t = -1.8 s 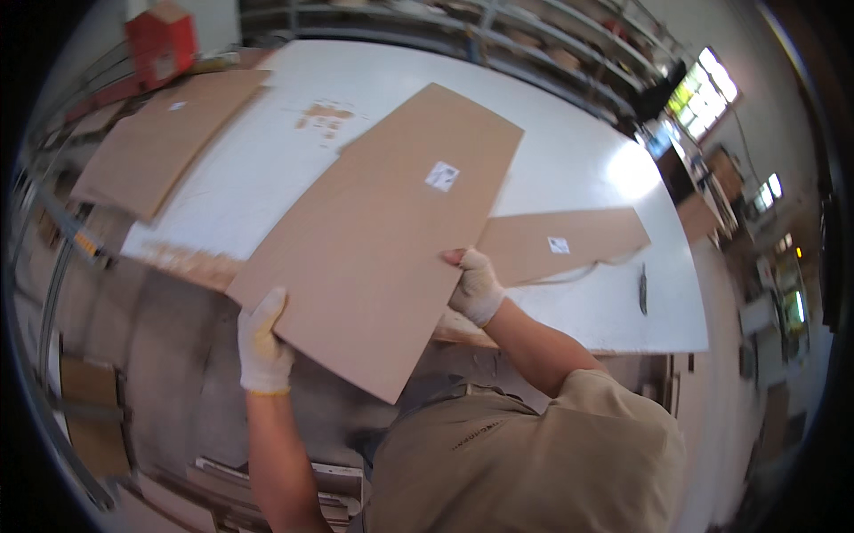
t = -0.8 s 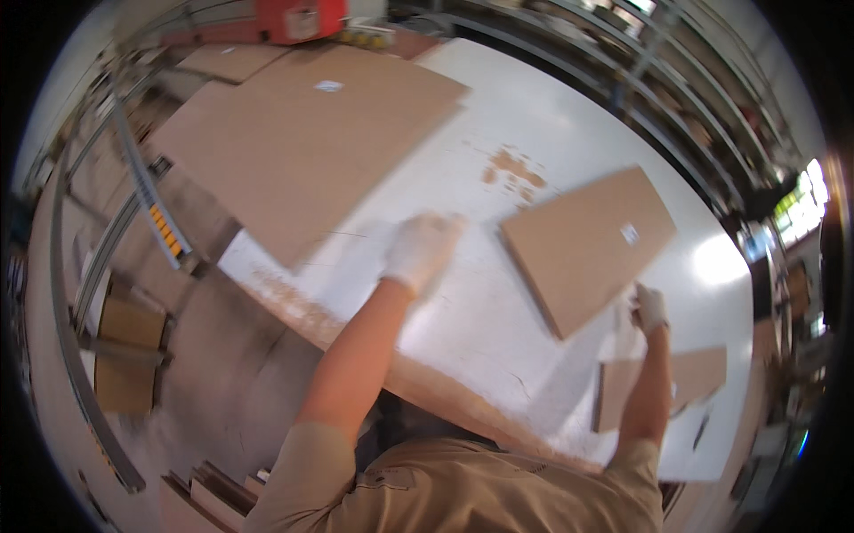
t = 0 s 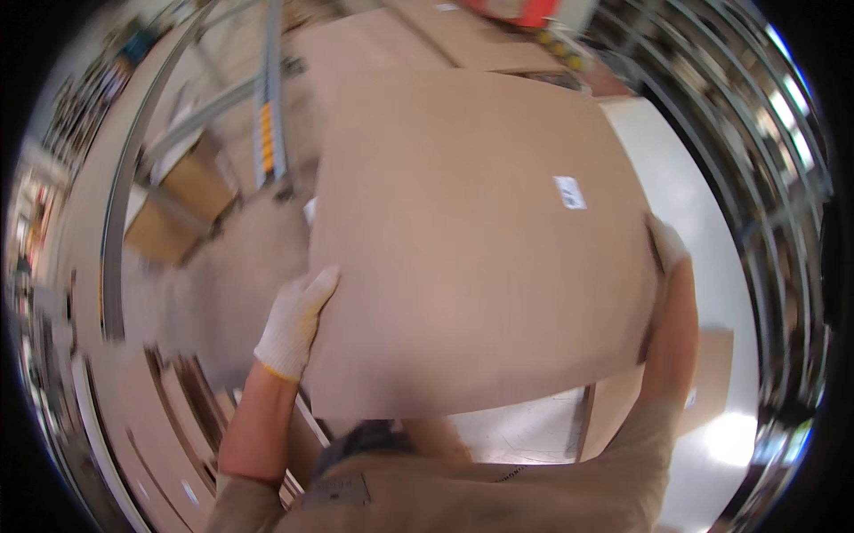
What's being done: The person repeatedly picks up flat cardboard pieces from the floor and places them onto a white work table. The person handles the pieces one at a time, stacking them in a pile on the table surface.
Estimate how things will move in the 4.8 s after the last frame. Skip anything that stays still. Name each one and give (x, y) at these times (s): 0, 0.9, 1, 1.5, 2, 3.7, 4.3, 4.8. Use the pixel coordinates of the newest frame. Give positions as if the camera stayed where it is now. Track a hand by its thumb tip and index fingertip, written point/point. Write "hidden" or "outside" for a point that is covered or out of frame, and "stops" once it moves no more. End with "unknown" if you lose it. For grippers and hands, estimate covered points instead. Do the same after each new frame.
large square brown panel: (480, 240) (123, 440) (137, 464) (190, 509) (181, 502) stops
long wide brown panel: (480, 37) (480, 37) (480, 37) (480, 37) (480, 37) (273, 281) (154, 492) (168, 498)
left hand: (336, 275)/(348, 279) outside outside outside outside (196, 395)/(202, 371) outside outside
right hand: (649, 215)/(640, 225) (153, 267)/(155, 252) (146, 273)/(143, 261) (171, 457)/(165, 447) (258, 406)/(255, 388) (428, 222)/(421, 207) (161, 471)/(160, 468) (168, 497)/(166, 493)

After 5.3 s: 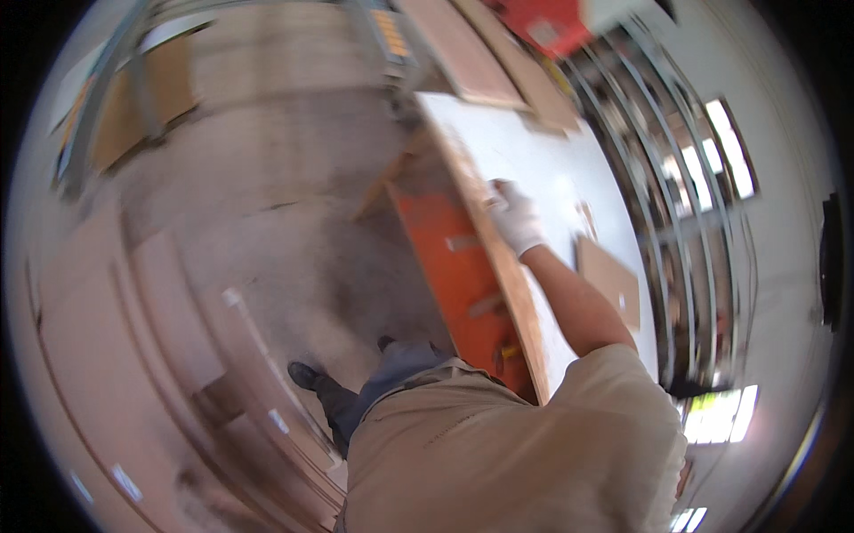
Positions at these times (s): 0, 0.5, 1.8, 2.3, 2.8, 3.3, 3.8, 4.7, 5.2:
medium brown rectangular panel: (611, 280) (589, 306) (567, 306) stops
long brown rectangular panel: (527, 73) (527, 73) (527, 73) (527, 73) (559, 171) (536, 198) (247, 262) (119, 497) (105, 502)
left hand: (193, 487)/(186, 474) (574, 297)/(554, 297) outside (440, 296)/(435, 291) (536, 201)/(535, 204) (514, 299)/(503, 293) (425, 524)/(361, 508) outside unknown
right hand: (491, 201)/(493, 188) (603, 334)/(600, 330) (204, 363)/(209, 349) (615, 249)/(615, 255) (571, 246)/(565, 242) (562, 186)/(552, 196) (331, 82)/(318, 95) (196, 486)/(188, 465) (506, 208)/(502, 200)

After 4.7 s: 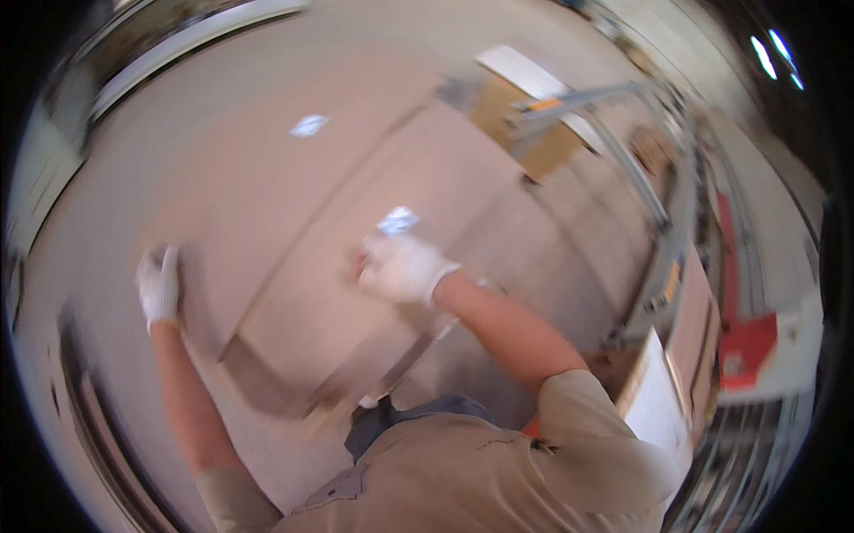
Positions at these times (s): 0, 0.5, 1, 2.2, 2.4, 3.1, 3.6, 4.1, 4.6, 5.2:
long brown rectangular panel: (280, 180) (264, 158) stops
wide brown rectangular panel: hidden (709, 384) (696, 407) (637, 356) (517, 289) (378, 261) (365, 253) (375, 220) stops
long brown panel: hidden hidden hidden hidden hidden hidden (698, 352) (698, 352) (698, 352) (720, 364)
right hand: (363, 271)/(370, 264) (624, 421)/(626, 416) (665, 439)/(661, 436) (656, 391)/(651, 367) (564, 314)/(562, 289) (450, 264)/(449, 281) (421, 277)/(417, 285) (430, 309)/(424, 312) (650, 446)/(644, 443) (667, 444)/(663, 439)

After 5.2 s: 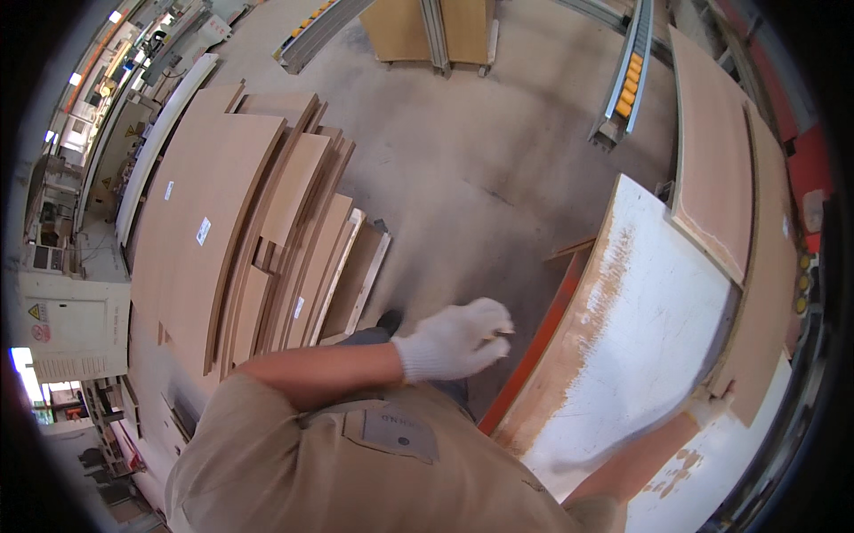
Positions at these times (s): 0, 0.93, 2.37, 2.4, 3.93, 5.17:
long brown panel: (763, 273) (647, 335) (174, 221) (173, 226) (162, 166) (162, 166)
medium narrow brown panel: hidden hidden hidden hidden (812, 204) (777, 306)
left hand: (507, 346)/(510, 331) (522, 162)/(541, 160) (147, 326)/(160, 328) (150, 330)/(161, 336) (563, 361)/(583, 333) (643, 369)/(644, 348)
right hand: (736, 382)/(734, 369) (718, 375)/(716, 344) (189, 197)/(189, 195) (186, 203)/(186, 203) (639, 350)/(643, 348) (715, 380)/(716, 377)

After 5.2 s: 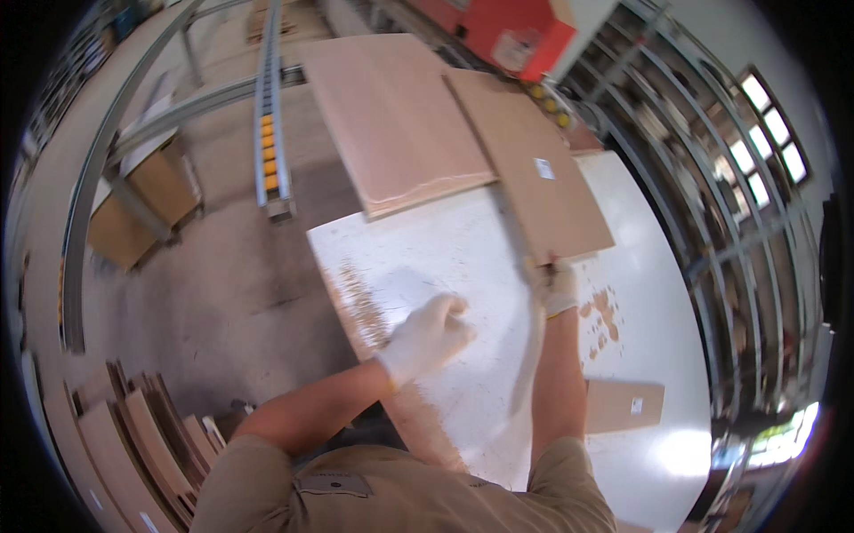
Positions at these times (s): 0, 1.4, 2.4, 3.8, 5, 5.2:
medium narrow brown panel: (534, 167) (139, 483) (137, 503) stops
narrow brown board with label: hidden hidden outside outside outside (582, 532)
left hand: (468, 330)/(458, 313) outside (156, 531)/(160, 528) outside outside/(619, 528) outside/(620, 532)
right hand: (553, 252)/(551, 250) (185, 434)/(169, 394) (285, 505)/(289, 494) outside outside unknown

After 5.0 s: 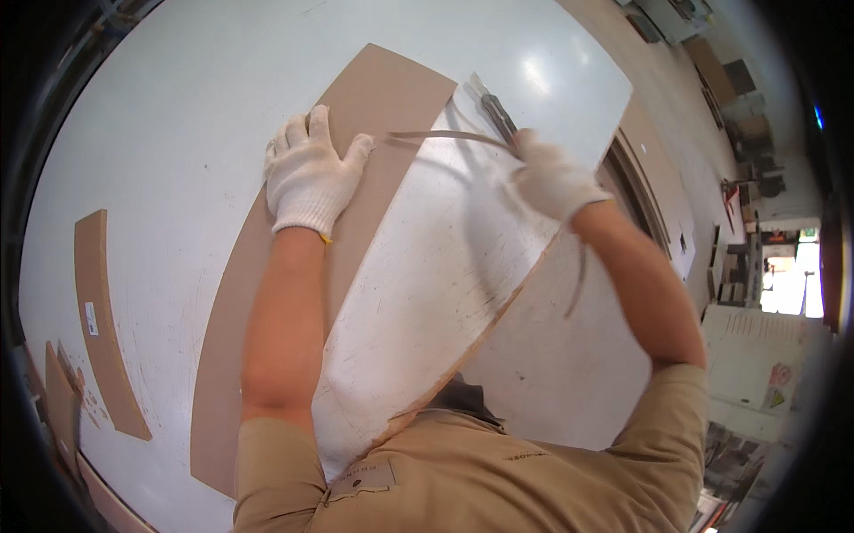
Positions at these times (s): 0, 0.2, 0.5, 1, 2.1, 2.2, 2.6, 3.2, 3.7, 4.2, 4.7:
narrow brown board with label: (314, 253) (291, 273) (275, 319) (241, 401) stops
thin brown edge banding strip: (494, 141) (646, 87) hidden hidden hidden hidden hidden hidden hidden hidden hidden
long narrow brown board: hidden (62, 402) (62, 402) (62, 402) outside outside outside outside (219, 515) outside hidden
thin brown edge banding strip: hidden hidden hidden hidden hidden hidden hidden outside outside (657, 412) hidden
left hand: (363, 141)/(318, 114) (372, 139)/(328, 109) (350, 151)/(310, 125) (164, 472)/(148, 475) outside outside outside outside outside outside unknown
right hand: (526, 172)/(525, 150) (659, 141)/(654, 127) (659, 83)/(663, 68) (201, 395)/(166, 389) (119, 472)/(142, 479) (144, 521)/(163, 531) outside unknown

